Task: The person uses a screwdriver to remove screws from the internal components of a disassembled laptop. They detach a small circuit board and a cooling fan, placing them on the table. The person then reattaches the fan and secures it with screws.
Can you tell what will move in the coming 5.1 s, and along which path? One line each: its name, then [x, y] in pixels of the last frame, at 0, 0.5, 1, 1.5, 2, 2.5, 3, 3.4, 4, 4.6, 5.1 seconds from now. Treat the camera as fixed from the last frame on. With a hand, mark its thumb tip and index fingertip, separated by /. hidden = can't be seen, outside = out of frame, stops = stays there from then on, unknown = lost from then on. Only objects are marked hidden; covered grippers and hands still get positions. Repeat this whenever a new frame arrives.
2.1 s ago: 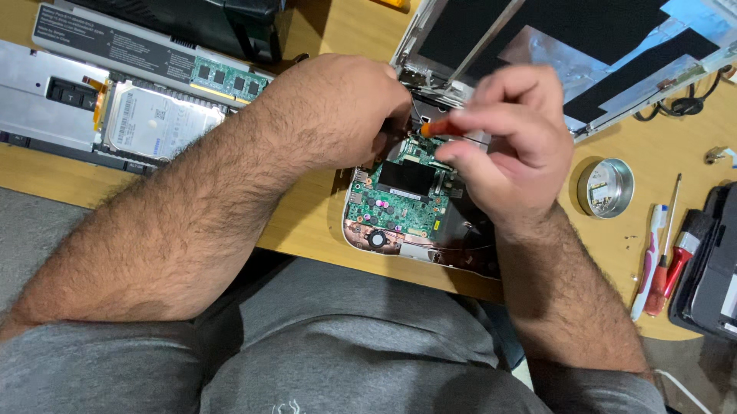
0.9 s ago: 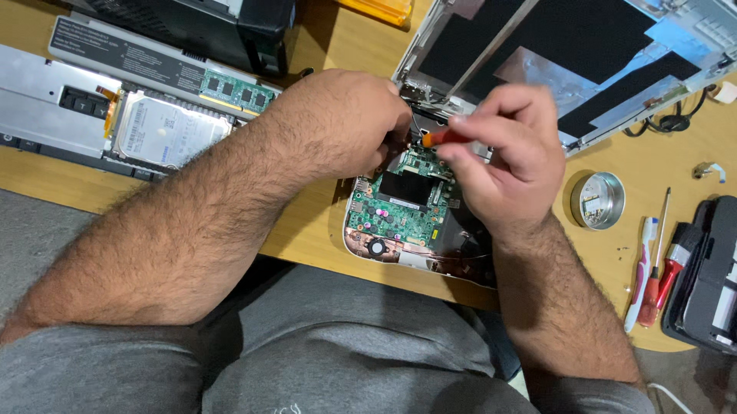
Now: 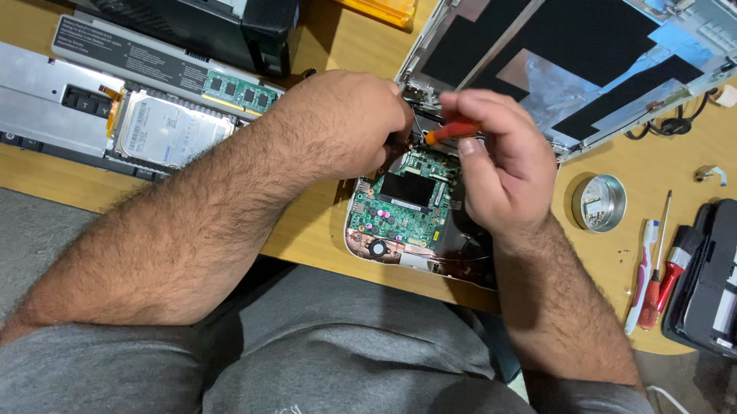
orange and red screwdriver: [450, 131] [444, 136] [460, 135] [393, 234] [376, 227] [372, 229] [369, 228] [370, 226] [362, 232] [367, 234] [377, 235]
left hand: [380, 152]/[389, 144] [376, 148]/[388, 154] [380, 143]/[389, 138] [379, 140]/[386, 141] [382, 140]/[389, 141] [377, 136]/[388, 137] [372, 137]/[384, 137] [374, 139]/[383, 137] [376, 138]/[384, 138] [371, 140]/[387, 140] [371, 134]/[390, 141]
right hand: [467, 137]/[459, 103] [444, 135]/[455, 116] [478, 137]/[484, 111] [414, 242]/[407, 222] [399, 239]/[391, 224] [395, 240]/[387, 228] [393, 240]/[385, 229] [387, 249]/[383, 229] [389, 251]/[372, 241] [393, 248]/[376, 238] [371, 264]/[396, 236]

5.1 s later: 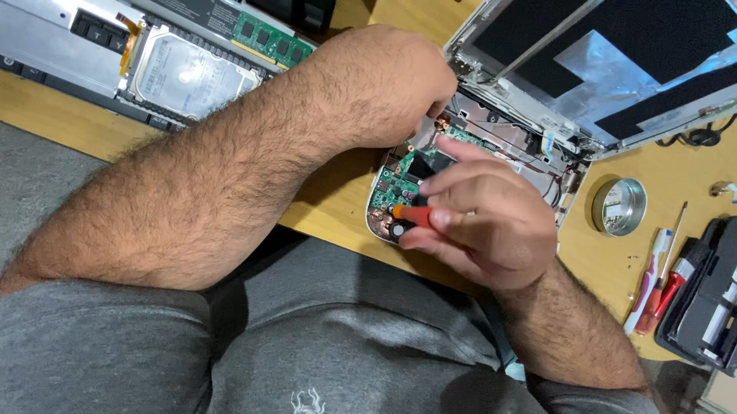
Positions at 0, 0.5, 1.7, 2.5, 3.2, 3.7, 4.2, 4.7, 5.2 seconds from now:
orange and red screwdriver: [415, 215] [408, 220] [410, 225] [418, 219] [678, 148] [736, 144] [712, 166] [690, 172] [661, 175]
tiny screw: hidden hidden hidden hidden hidden [554, 96] [547, 123] [542, 128] [542, 145]
left hand: [407, 108]/[424, 119] [406, 110]/[420, 121] [409, 109]/[415, 122] [341, 100]/[356, 98] [457, 112]/[451, 108] [540, 90]/[547, 81] [542, 121]/[546, 120] [536, 128]/[543, 123] [541, 142]/[536, 144]
right hand: [403, 245]/[436, 218] [413, 228]/[412, 223] [418, 236]/[416, 232] [417, 233]/[417, 230] [697, 174]/outside outside outside [724, 207]/outside [646, 193]/outside

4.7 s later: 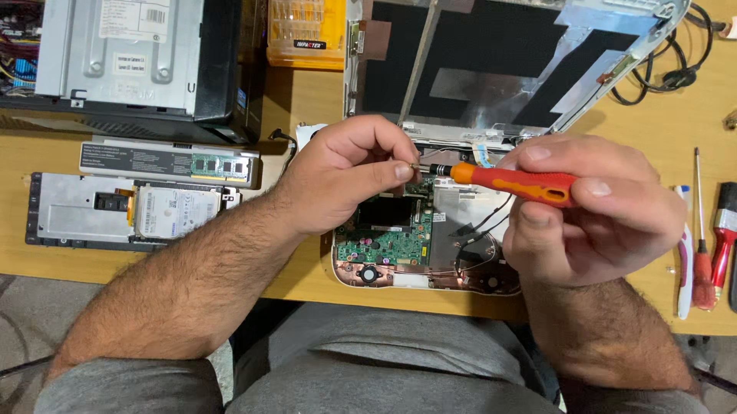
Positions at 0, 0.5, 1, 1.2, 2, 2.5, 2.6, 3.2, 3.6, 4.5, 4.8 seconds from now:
orange and red screwdriver: [502, 181] [488, 188] [476, 180] [424, 168] [390, 166] [388, 167] [390, 167] [382, 171] [383, 170] [389, 166] [391, 164]
tiny screw: [415, 167] [416, 183] hidden hidden hidden hidden hidden hidden hidden hidden hidden
left hand: [410, 169]/[412, 163] [415, 179]/[408, 184] [394, 178]/[395, 164] [344, 144]/[336, 126] [350, 167]/[343, 149] [348, 162]/[343, 147] [349, 172]/[341, 150] [338, 160]/[343, 151] [337, 158]/[342, 152] [347, 170]/[345, 152] [342, 158]/[346, 149]
right hand: [544, 200]/[591, 195] [498, 201]/[552, 187] [495, 189]/[532, 166] [427, 173]/[442, 150] [398, 172]/[402, 150] [397, 171]/[403, 150] [399, 170]/[402, 151] [394, 179]/[404, 165] [399, 175]/[415, 176] [390, 170]/[422, 167] [390, 171]/[421, 168]

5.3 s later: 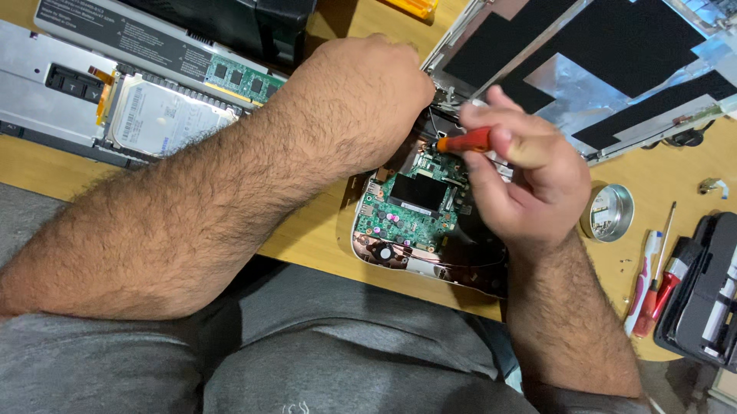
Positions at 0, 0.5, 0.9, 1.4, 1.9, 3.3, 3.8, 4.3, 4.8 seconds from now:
orange and red screwdriver: [464, 141] [465, 144] [470, 141] [466, 140] [525, 148] [576, 272] [576, 272] [591, 277] [591, 277]
small silver cooling fan: hidden hidden hidden hidden hidden [382, 98] [381, 95] [420, 136] [442, 182]
left hand: [398, 129]/[398, 112] [396, 128]/[394, 111] [393, 129]/[394, 111] [390, 133]/[395, 113] [390, 131]/[390, 110] [385, 103]/[386, 92] [342, 92]/[376, 75] [393, 159]/[415, 127] [424, 196]/[457, 146]
right hand: [474, 150]/[494, 134] [459, 147]/[498, 160] [466, 144]/[503, 143] [464, 145]/[497, 139] [520, 164]/[583, 157] [568, 292]/[579, 291] [574, 291]/[579, 299] [575, 310]/[596, 308] [426, 197]/[438, 159]

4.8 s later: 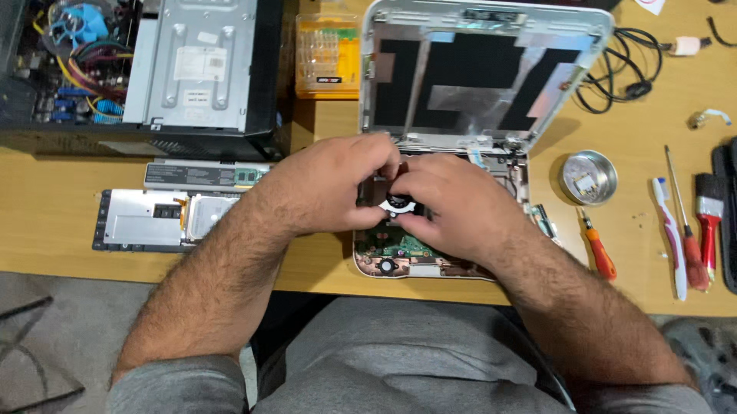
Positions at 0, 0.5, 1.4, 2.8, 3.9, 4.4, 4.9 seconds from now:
small silver cooling fan: [397, 201] [401, 193] [388, 194] [375, 188] [374, 190] [365, 188] [372, 188]
left hand: [385, 215]/[391, 174] [358, 219]/[349, 198] [344, 173]/[340, 180] [350, 178]/[360, 176] [362, 195]/[359, 177] [351, 200]/[344, 186] [359, 196]/[354, 179]
right hand: [395, 216]/[391, 187] [407, 213]/[404, 192] [396, 212]/[393, 197] [386, 202]/[387, 196] [390, 200]/[386, 196] [575, 178]/[580, 166] [602, 262]/[610, 245]

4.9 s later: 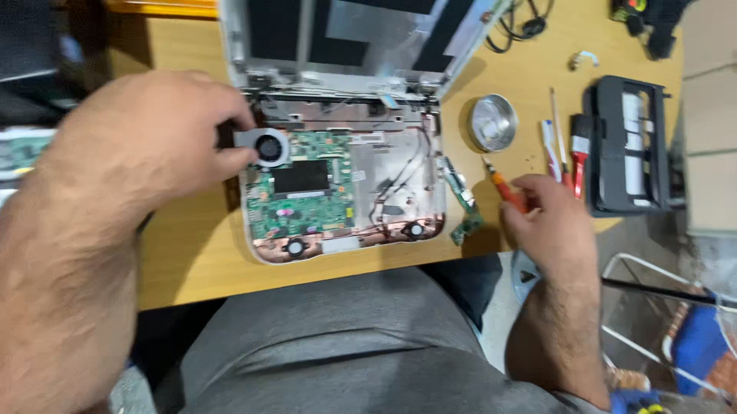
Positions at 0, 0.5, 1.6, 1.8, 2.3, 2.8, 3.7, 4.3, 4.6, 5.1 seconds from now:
orange and red screwdriver: [506, 190] [400, 178] [269, 159] [270, 159] [258, 164] [243, 166] [235, 183] [243, 177] [250, 177] [245, 185]
left hand: [250, 159]/[239, 135] [256, 153]/[246, 135] [262, 156]/[246, 133] [259, 163]/[245, 130] [263, 162]/[250, 127] [262, 160]/[249, 127] [263, 156]/[248, 120] [267, 165]/[250, 121] [245, 142]/[245, 131] [228, 134]/[245, 127]
right hand: [508, 206]/[513, 189] [428, 190]/[454, 165] [287, 154]/[273, 129] [288, 156]/[274, 129] [276, 162]/[273, 144] [271, 169]/[278, 149] [256, 192]/[259, 188] [262, 193]/[278, 172] [263, 194]/[293, 180] [259, 204]/[288, 185]

